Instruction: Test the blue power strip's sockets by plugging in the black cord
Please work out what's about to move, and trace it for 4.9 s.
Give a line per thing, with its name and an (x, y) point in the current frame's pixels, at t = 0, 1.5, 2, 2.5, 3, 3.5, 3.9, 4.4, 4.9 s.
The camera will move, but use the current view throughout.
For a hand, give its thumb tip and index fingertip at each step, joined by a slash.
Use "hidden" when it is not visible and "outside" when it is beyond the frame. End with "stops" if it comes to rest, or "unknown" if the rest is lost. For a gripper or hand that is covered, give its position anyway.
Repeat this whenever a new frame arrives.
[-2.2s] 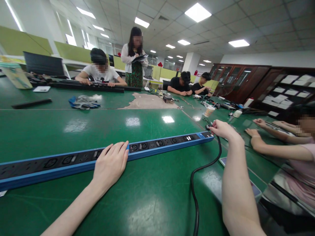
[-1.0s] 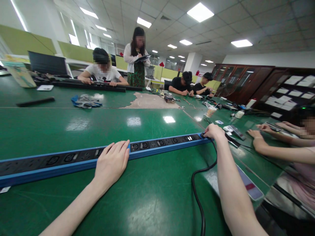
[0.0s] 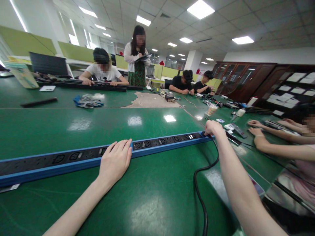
black power cord with plug: (204, 168) (206, 169) (207, 169) (208, 169) (208, 169) (207, 169) (207, 169) (199, 163) (191, 165)
right hand: (206, 135)/(207, 131) (204, 133)/(206, 131) (204, 134)/(206, 132) (204, 133)/(206, 132) (204, 133)/(207, 132) (204, 133)/(206, 132) (204, 134)/(206, 132) (215, 123)/(216, 125) (209, 127)/(210, 128)

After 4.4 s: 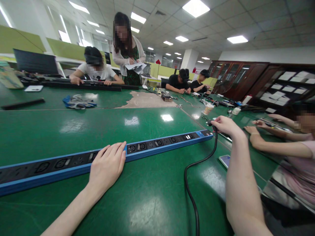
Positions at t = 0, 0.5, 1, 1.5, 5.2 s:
black power cord with plug: (197, 163) (188, 166) (185, 165) (194, 160) hidden
right hand: (212, 122)/(214, 124) (206, 127)/(207, 128) (204, 132)/(206, 129) (205, 124)/(210, 128) unknown

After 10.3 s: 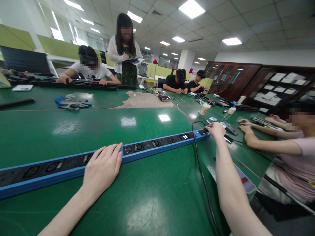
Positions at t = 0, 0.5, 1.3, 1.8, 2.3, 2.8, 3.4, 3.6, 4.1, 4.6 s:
black power cord with plug: (198, 159) (199, 160) (199, 160) (199, 159) (199, 157) (198, 157) (199, 158) (199, 159) (176, 153) (118, 187)
left hand: (122, 156)/(124, 144) (122, 156)/(124, 143) (122, 156)/(125, 143) (122, 155)/(124, 144) (122, 155)/(124, 144) (122, 155)/(124, 144) (122, 155)/(124, 144) (122, 155)/(124, 144) (128, 159)/(124, 143) (121, 153)/(122, 144)
right hand: (206, 127)/(210, 127) (206, 129)/(207, 127) (204, 129)/(207, 126) (203, 129)/(208, 125) (205, 128)/(207, 128) (205, 128)/(207, 129) (206, 128)/(208, 128) (207, 126)/(209, 126) (196, 115)/(197, 114) (150, 129)/(147, 122)

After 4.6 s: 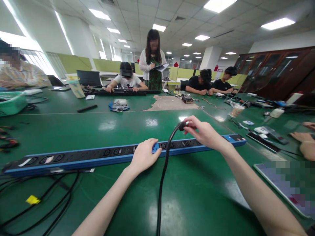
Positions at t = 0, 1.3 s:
black power cord with plug: (164, 172) (113, 196)
left hand: (161, 148)/(159, 140) (57, 140)/(52, 141)
right hand: (186, 129)/(183, 124) (76, 138)/(86, 138)

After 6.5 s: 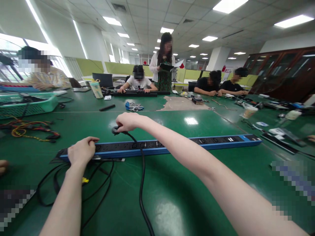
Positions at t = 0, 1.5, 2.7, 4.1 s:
black power cord with plug: (143, 172) (160, 171) (156, 171) hidden
right hand: (118, 132)/(123, 129) (110, 143)/(110, 145) (109, 145)/(111, 148) unknown

